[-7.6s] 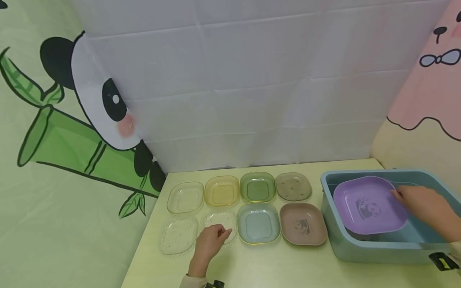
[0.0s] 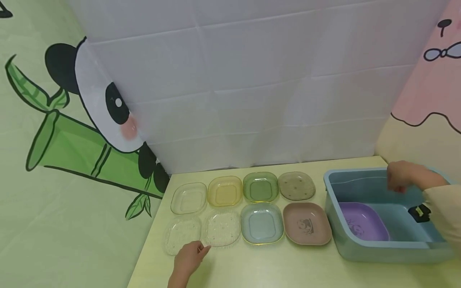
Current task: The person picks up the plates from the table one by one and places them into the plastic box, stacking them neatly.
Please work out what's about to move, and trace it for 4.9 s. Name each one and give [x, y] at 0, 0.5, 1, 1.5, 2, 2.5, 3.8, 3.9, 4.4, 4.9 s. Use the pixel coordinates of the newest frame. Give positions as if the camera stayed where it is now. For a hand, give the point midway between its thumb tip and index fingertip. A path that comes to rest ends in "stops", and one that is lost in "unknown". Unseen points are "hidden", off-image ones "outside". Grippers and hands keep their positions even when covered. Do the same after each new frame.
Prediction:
left hand: [201, 250] [194, 252] [188, 251] [180, 249] [173, 246] [155, 241] [161, 251] stops

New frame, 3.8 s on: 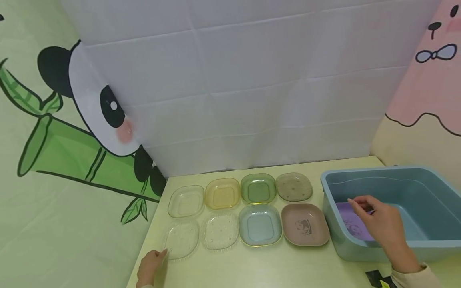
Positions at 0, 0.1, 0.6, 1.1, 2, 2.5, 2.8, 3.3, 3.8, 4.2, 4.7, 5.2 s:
clear textured plate: [181, 239] [181, 239] [181, 239] [181, 239] [177, 235] [184, 225] [190, 220] [197, 216] [208, 216] [214, 214] [221, 211] [228, 213]
left hand: [158, 255] [158, 255] [158, 257] [158, 257] [154, 252] [160, 242] [166, 236] [173, 230] [184, 229] [192, 227] [198, 226] [204, 227]

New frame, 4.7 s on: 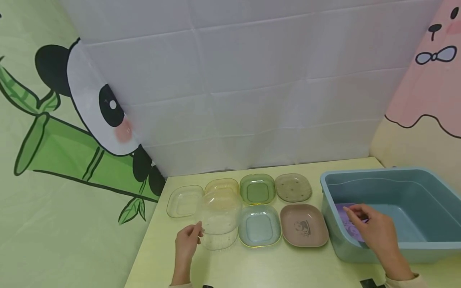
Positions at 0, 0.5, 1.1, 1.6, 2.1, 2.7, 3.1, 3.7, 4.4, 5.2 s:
clear textured plate: [220, 212] [227, 214] [241, 216] [249, 216] [253, 213] [260, 212] [262, 211] [262, 211] [278, 200] [308, 192]
left hand: [197, 226] [203, 228] [215, 229] [223, 229] [228, 227] [235, 225] [237, 225] [237, 225] [239, 226] [225, 229]
right hand: [340, 210] [339, 211] [337, 211] [334, 210] [330, 207] [289, 216] [279, 221] [281, 219] [299, 207] [330, 200]

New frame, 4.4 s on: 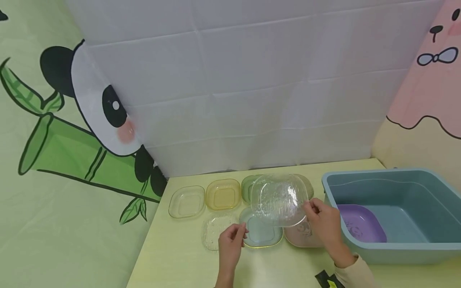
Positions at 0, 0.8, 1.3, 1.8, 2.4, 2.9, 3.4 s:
clear textured plate: [279, 201] [309, 193] [332, 189] [340, 190] [359, 189] [372, 193] [371, 200]
left hand: [240, 227] [226, 230] [221, 229] [220, 229] stops
right hand: [300, 207] [331, 201] [356, 200] [365, 200] [384, 199] [400, 202] [397, 206]

